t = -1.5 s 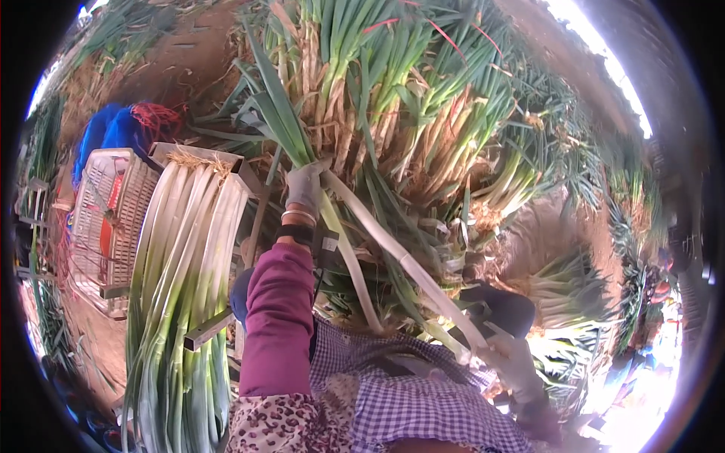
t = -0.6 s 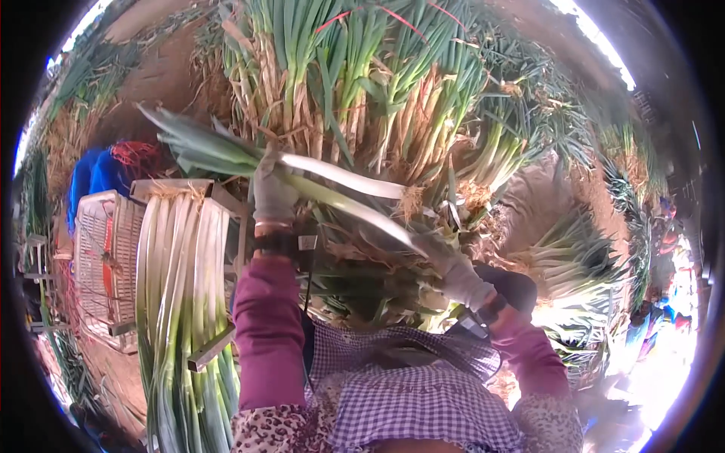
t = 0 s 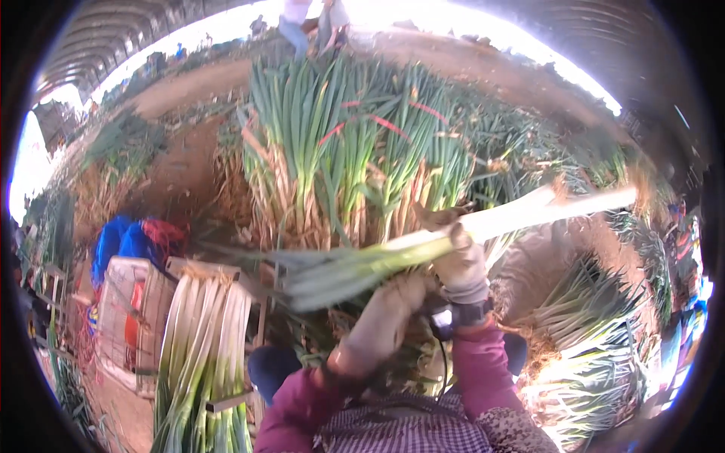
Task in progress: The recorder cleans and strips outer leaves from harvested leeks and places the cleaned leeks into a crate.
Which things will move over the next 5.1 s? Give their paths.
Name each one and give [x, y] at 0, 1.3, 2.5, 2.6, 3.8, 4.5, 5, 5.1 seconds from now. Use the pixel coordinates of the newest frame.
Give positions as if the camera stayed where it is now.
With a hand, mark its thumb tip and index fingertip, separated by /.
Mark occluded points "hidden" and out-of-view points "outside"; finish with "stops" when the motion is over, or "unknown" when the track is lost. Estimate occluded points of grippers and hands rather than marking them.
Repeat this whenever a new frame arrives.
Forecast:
pair of peeled leeks: [431, 243] [52, 322] [173, 353] [173, 354] [175, 371] hidden hidden hidden
right hand: [460, 229]/[441, 225] [145, 199]/[129, 168] [183, 336]/[172, 319] [187, 342]/[177, 326] [193, 345]/[183, 331] [321, 282]/[325, 280] [295, 253]/[304, 251] [298, 255]/[305, 254]

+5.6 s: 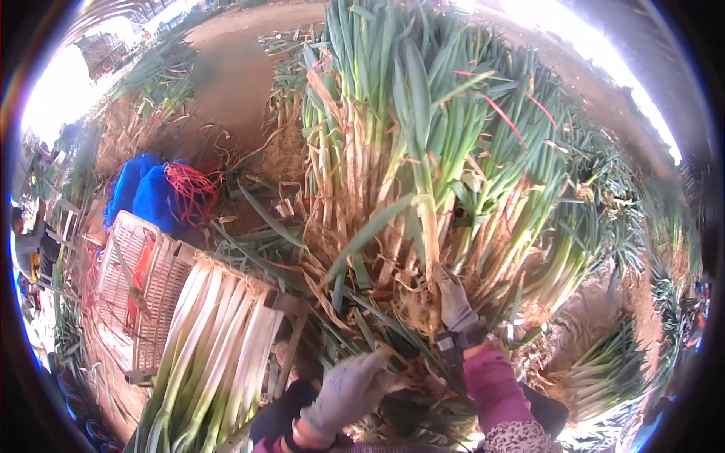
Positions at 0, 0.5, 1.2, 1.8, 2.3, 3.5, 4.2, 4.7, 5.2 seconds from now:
thick leek with broad green leaves: [424, 190] [446, 377] [367, 365] [353, 355] [401, 373] [349, 417] [350, 371] [357, 366] [323, 364]
left hand: [391, 376]/[392, 350] [412, 297]/[425, 290] [348, 296]/[347, 277] [349, 284]/[345, 268] [363, 307]/[374, 284] [333, 325]/[367, 313] [313, 304]/[328, 282] [368, 315]/[356, 293] [339, 292]/[319, 277]
right hand: [432, 268]/[423, 274] [471, 442]/[465, 432] [458, 378]/[462, 369] [440, 376]/[449, 362] [395, 369]/[411, 336] [381, 395]/[398, 383] [435, 365]/[447, 341] [393, 351]/[399, 339] [431, 391]/[433, 376]

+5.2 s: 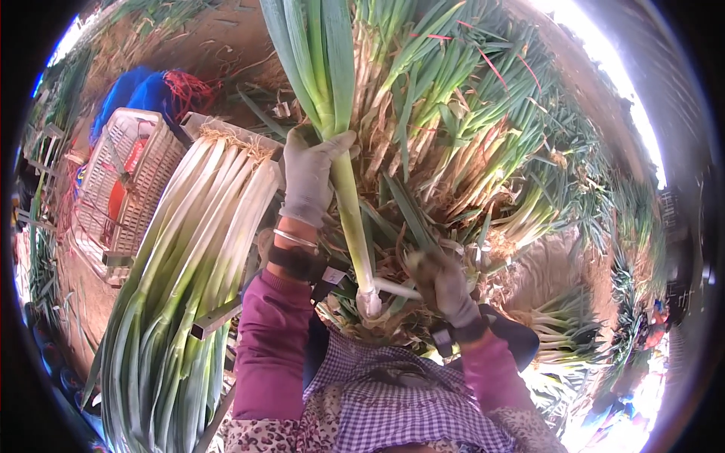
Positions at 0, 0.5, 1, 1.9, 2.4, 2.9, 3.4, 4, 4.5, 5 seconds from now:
thick leek with broad green leaves: [342, 172] [369, 166] [360, 180] [353, 175] [361, 179] [356, 165] [356, 167] [361, 166] [343, 161] [364, 153]
left hand: [353, 133]/[334, 126] [356, 135]/[351, 123] [352, 138]/[340, 126] [341, 132]/[337, 128] [351, 127]/[343, 122] [376, 157]/[373, 160] [354, 140]/[354, 145] [390, 159]/[388, 160] [369, 157]/[366, 158] [337, 126]/[361, 130]
right hand: [415, 266]/[416, 252] [391, 221]/[411, 197] [430, 278]/[438, 263] [450, 253]/[449, 239] [397, 289]/[401, 276] [440, 322]/[434, 308] [478, 346]/[487, 326] [471, 305]/[467, 300] [467, 344]/[473, 315] [450, 286]/[463, 255]

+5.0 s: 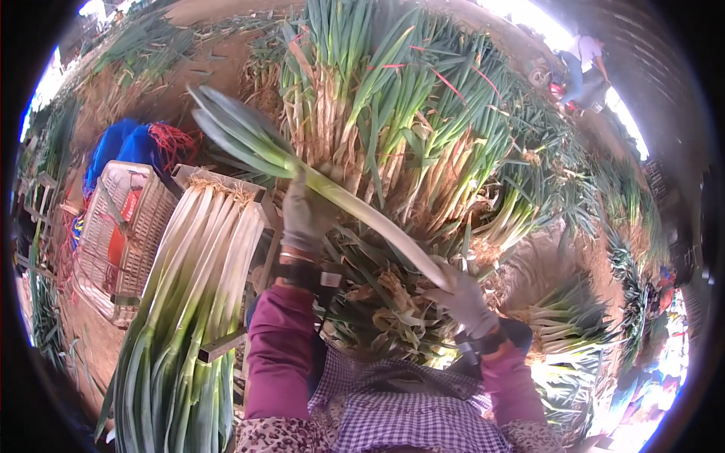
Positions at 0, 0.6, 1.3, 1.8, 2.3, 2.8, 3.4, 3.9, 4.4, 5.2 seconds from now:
thick leek with broad green leaves: [324, 187] [347, 206] [343, 200] [320, 198] [404, 209] [487, 174] [81, 317] [113, 328] [143, 303] [145, 321]
left hand: [297, 167]/[318, 168] [322, 200]/[338, 186] [306, 182]/[312, 181] [280, 184]/[282, 181] [378, 254]/[383, 236] [429, 192]/[451, 150] [83, 350]/[80, 330] [111, 358]/[110, 344] [130, 339]/[133, 328] [138, 414]/[135, 413]
right hand: [425, 294]/[433, 263] [371, 187]/[373, 163] [397, 225]/[409, 211] [495, 242]/[492, 236] [452, 222]/[428, 207] [598, 183]/[580, 153] [184, 266]/[184, 251] [151, 353]/[146, 338] [146, 341]/[145, 327] [177, 257]/[165, 237]

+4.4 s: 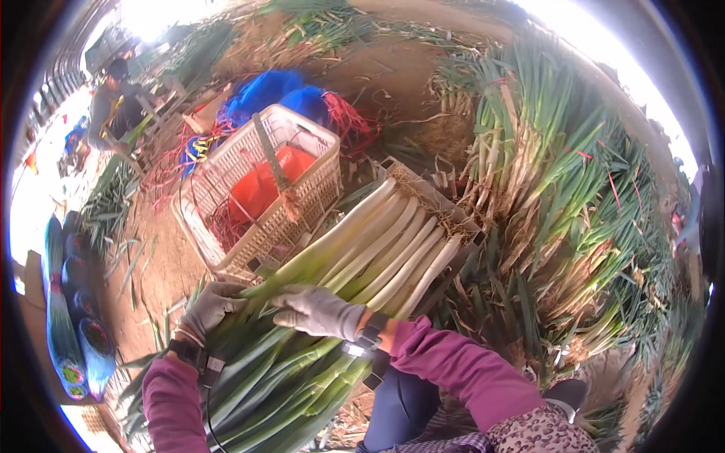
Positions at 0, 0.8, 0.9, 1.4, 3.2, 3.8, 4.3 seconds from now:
thick leek with broad green leaves: [289, 275] [270, 288] [265, 293] [293, 268] hidden hidden hidden
slender leek with dry brown outer skin: hidden hidden hidden hidden [502, 237] [517, 267] [546, 282]
left hand: [246, 303]/[252, 290] [191, 365]/[184, 360] [185, 367]/[180, 366] [154, 360]/[151, 360] [602, 352]/[619, 326] unknown
right hand: [277, 320]/[277, 301] [344, 243]/[340, 218] [347, 244]/[341, 219] [344, 241]/[341, 221] [490, 338]/[489, 334] [509, 357]/[510, 352] [552, 364]/[551, 361]

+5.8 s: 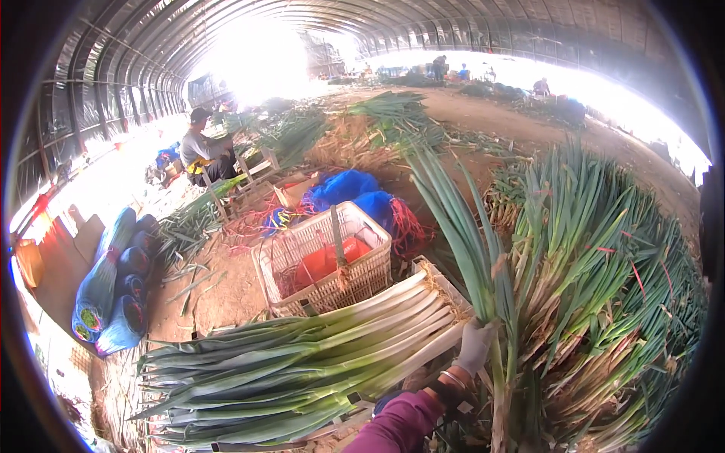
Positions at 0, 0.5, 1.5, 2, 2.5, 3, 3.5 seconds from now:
slender leek with dry brown outer skin: [498, 328] [509, 338] [513, 343] [512, 353] [503, 359] [517, 369] [519, 364]
left hand: [499, 319]/[501, 319] [513, 325]/[516, 323] [507, 318]/[525, 326] [519, 323]/[528, 330] [513, 336]/[514, 344] [526, 369]/[531, 362] [525, 355]/[532, 331]
right hand: [515, 398]/[523, 392] [514, 370]/[511, 373] [516, 368]/[518, 368] [505, 371]/[518, 362] [516, 382]/[519, 375] [538, 367]/[544, 357] [524, 392]/[531, 376]

